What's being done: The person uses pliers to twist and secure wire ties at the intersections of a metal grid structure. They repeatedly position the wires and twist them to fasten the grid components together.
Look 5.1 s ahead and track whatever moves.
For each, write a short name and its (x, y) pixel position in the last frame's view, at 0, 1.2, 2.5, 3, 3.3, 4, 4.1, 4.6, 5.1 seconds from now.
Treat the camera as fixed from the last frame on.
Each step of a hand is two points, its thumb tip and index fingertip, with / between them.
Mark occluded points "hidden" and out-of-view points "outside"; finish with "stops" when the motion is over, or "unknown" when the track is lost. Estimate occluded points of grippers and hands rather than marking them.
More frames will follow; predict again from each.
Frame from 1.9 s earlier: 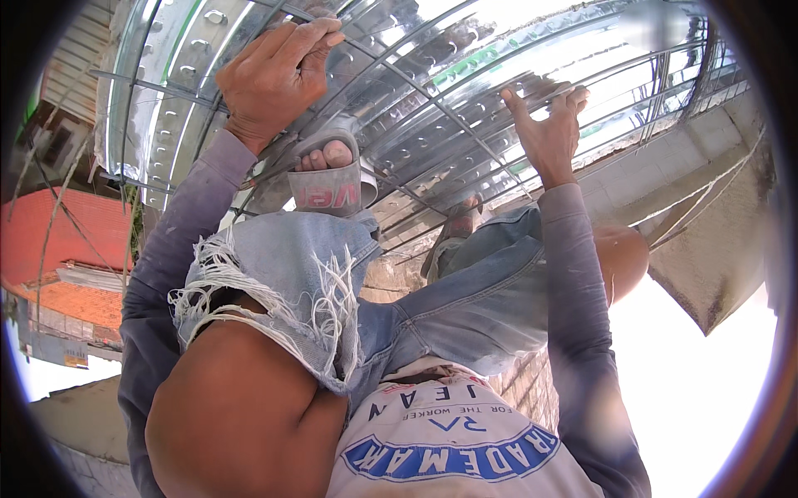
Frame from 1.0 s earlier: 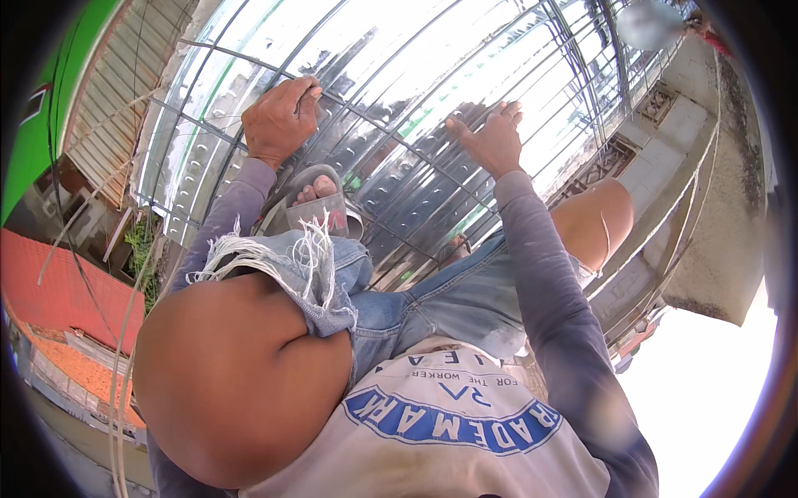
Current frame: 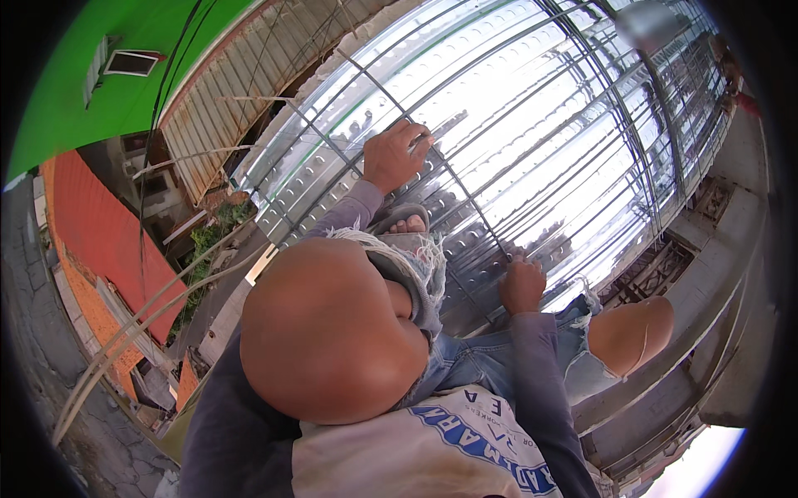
thin tie wire: hidden hidden hidden (392, 137) (414, 172) (303, 182) (319, 178) (327, 168) (376, 145)
left hand: (429, 142)/(424, 138) (415, 141)/(407, 131) (348, 73)/(353, 94) (366, 45)/(391, 64) (398, 130)/(422, 127) (310, 156)/(327, 151) (326, 153)/(340, 148) (354, 142)/(371, 144) (391, 135)/(407, 134)
right hand: (510, 274)/(515, 267) (439, 333)/(444, 333) (516, 269)/(522, 269) (417, 151)/(418, 134) (439, 179)/(436, 182) (419, 238)/(414, 246) (422, 261)/(420, 255) (464, 227)/(459, 219) (434, 146)/(427, 144)

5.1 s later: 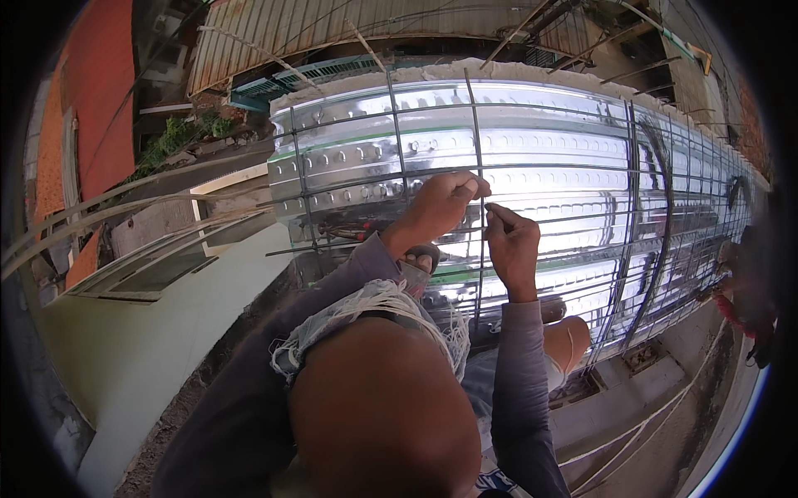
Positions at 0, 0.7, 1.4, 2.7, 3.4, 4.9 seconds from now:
metal pliers with red handles: (349, 230) hidden hidden (351, 227) (520, 111) (497, 105)
thin tie wire: (483, 197) (471, 108) (464, 94) (479, 125) (493, 132) (498, 134)
left hand: (471, 182)/(479, 188) (466, 103)/(458, 106) (476, 115)/(472, 94) (338, 85)/(349, 73) (512, 142)/(501, 154) (524, 136)/(532, 147)
right hand: (494, 213)/(487, 206) (483, 122)/(479, 124) (468, 75)/(476, 84) (379, 239)/(383, 229) (549, 136)/(545, 122) (536, 140)/(552, 132)

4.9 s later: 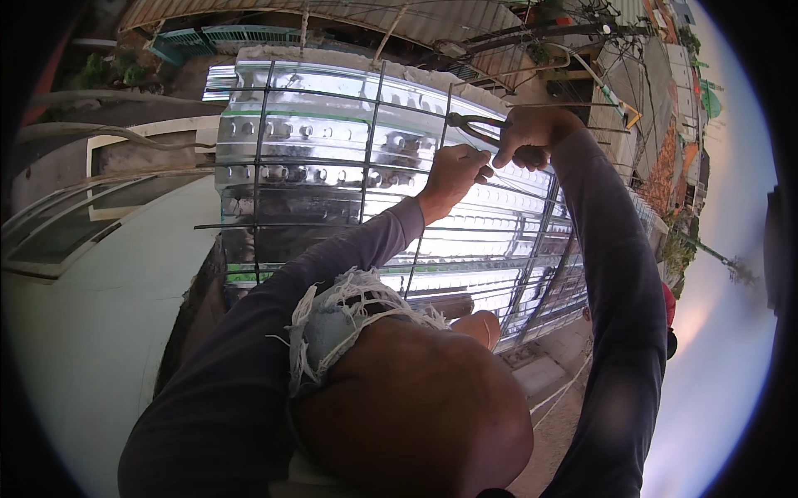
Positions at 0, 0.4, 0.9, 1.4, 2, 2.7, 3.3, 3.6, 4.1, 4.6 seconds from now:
metal pliers with red handles: (486, 129) (480, 132) (485, 136) (471, 128) (470, 133) (471, 170) (483, 149) (470, 162) (460, 226) (477, 251)
thin tie wire: (476, 152) (475, 163) (471, 135) (469, 136) (468, 141) (463, 146) (467, 137) (462, 142) (461, 197) (457, 250)
left hand: (487, 156)/(489, 167) (493, 161)/(498, 169) (484, 118)/(488, 130) (488, 115)/(492, 131) (487, 116)/(494, 131) (470, 129)/(475, 147) (491, 130)/(490, 142) (476, 130)/(479, 144) (461, 196)/(457, 209) (445, 244)/(438, 250)
right hand: (502, 164)/(515, 161) (495, 176)/(509, 165) (501, 169)/(504, 161) (499, 162)/(500, 147) (497, 162)/(505, 146) (472, 175)/(463, 191) (495, 179)/(498, 168) (476, 190)/(492, 180) (464, 242)/(451, 235) (466, 261)/(488, 258)

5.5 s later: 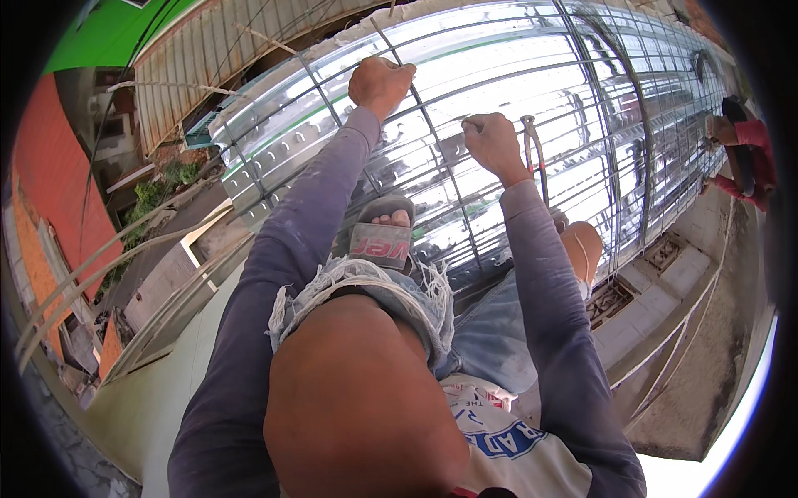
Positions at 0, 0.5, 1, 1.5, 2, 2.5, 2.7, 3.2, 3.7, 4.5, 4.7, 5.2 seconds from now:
metal pliers with red handles: (535, 156) (535, 156) (535, 156) (534, 155) (533, 155) (533, 154) (530, 167) (454, 98) (463, 94) (447, 122) (445, 124) (469, 130)
thin tie wire: (436, 102) (419, 116) (428, 117) (412, 96) (434, 106) (423, 111) (445, 124) (440, 111) (442, 116) (444, 109) (452, 111) (463, 110)
left hand: (409, 74)/(400, 81) (396, 108)/(395, 102) (417, 106)/(415, 101) (412, 108)/(404, 87) (420, 108)/(416, 106) (424, 119)/(420, 103) (445, 122)/(436, 131) (450, 121)/(453, 121) (452, 120)/(458, 122) (463, 92)/(461, 109) (447, 86)/(481, 102) (468, 87)/(480, 104)
right hand: (470, 125)/(464, 127) (452, 117)/(447, 122) (442, 119)/(440, 131) (411, 79)/(420, 87) (452, 105)/(461, 113) (529, 174)/(541, 171) (532, 160)/(524, 171) (476, 105)/(457, 90) (464, 100)/(451, 82) (494, 159)/(494, 143) (466, 157)/(476, 165) (515, 153)/(521, 146)

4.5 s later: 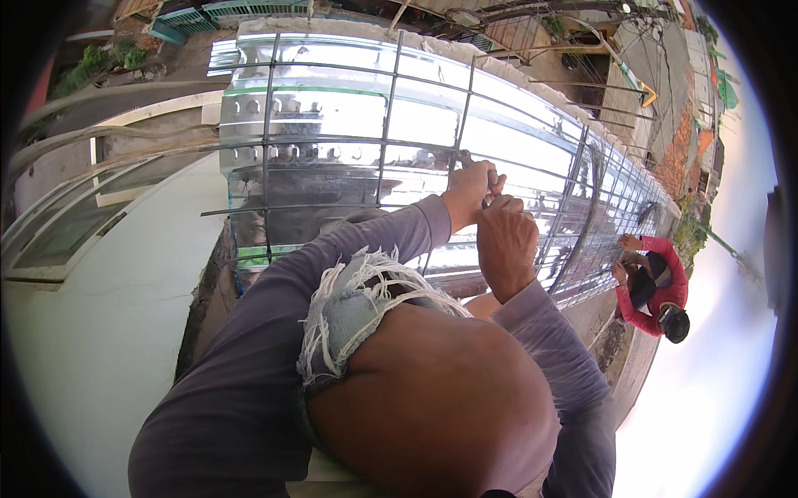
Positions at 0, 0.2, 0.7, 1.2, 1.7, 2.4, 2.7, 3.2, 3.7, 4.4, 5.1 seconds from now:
metal pliers with red handles: (484, 189) (485, 191) (496, 206) (499, 206) (496, 204) (479, 202) (489, 189) (424, 231) (363, 211) stops
thin tie wire: (474, 169) (477, 174) (485, 178) (488, 178) (487, 175) (479, 178) (493, 175) (475, 114) (491, 246) (436, 207) (441, 215)
left hand: (496, 168)/(488, 180) (495, 159)/(497, 180) (502, 166)/(501, 184) (505, 172)/(502, 184) (504, 171)/(500, 185) (491, 170)/(491, 188) (497, 170)/(492, 196) (474, 116)/(486, 132) (499, 231)/(503, 245) (423, 195)/(416, 188) (436, 204)/(435, 199)
right hand: (494, 233)/(501, 223) (481, 223)/(484, 233) (510, 238)/(516, 236) (505, 244)/(519, 236) (504, 242)/(514, 239) (469, 244)/(473, 249) (481, 218)/(471, 230) (445, 237)/(448, 226) (483, 251)/(457, 252) (461, 230)/(452, 219) (455, 234)/(446, 222)

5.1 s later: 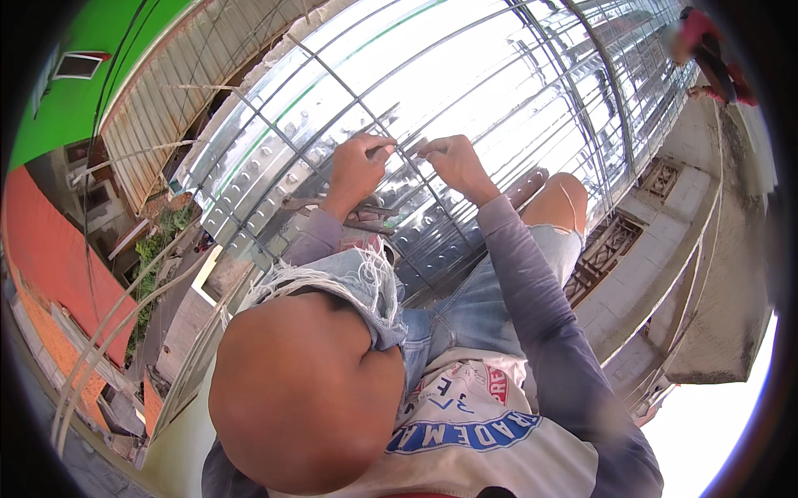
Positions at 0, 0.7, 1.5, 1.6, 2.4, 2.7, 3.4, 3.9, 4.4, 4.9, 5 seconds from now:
metal pliers with red handles: (318, 205) (318, 205) (318, 205) (318, 205) (318, 205) (318, 205) (427, 152) (446, 143) (452, 163) (437, 173) (431, 173)
thin tie wire: (405, 152) (379, 156) (407, 161) (407, 163) (396, 153) (364, 146) (360, 158) (418, 158) stops
left hand: (388, 149)/(389, 145) (390, 147)/(392, 149) (393, 154)/(396, 156) (393, 152)/(396, 156) (402, 141)/(401, 153) (358, 140)/(360, 140) (349, 154)/(358, 172) (420, 164)/(431, 169) (421, 162)/(434, 172) (434, 143)/(451, 152) (430, 143)/(456, 157)
right hand: (431, 155)/(421, 152) (383, 161)/(392, 162) (422, 163)/(425, 172) (420, 164)/(423, 174) (400, 163)/(401, 171) (363, 197)/(365, 188) (419, 167)/(418, 166) (456, 151)/(421, 125) (451, 175)/(457, 168) (463, 200)/(469, 191) (453, 200)/(459, 198)

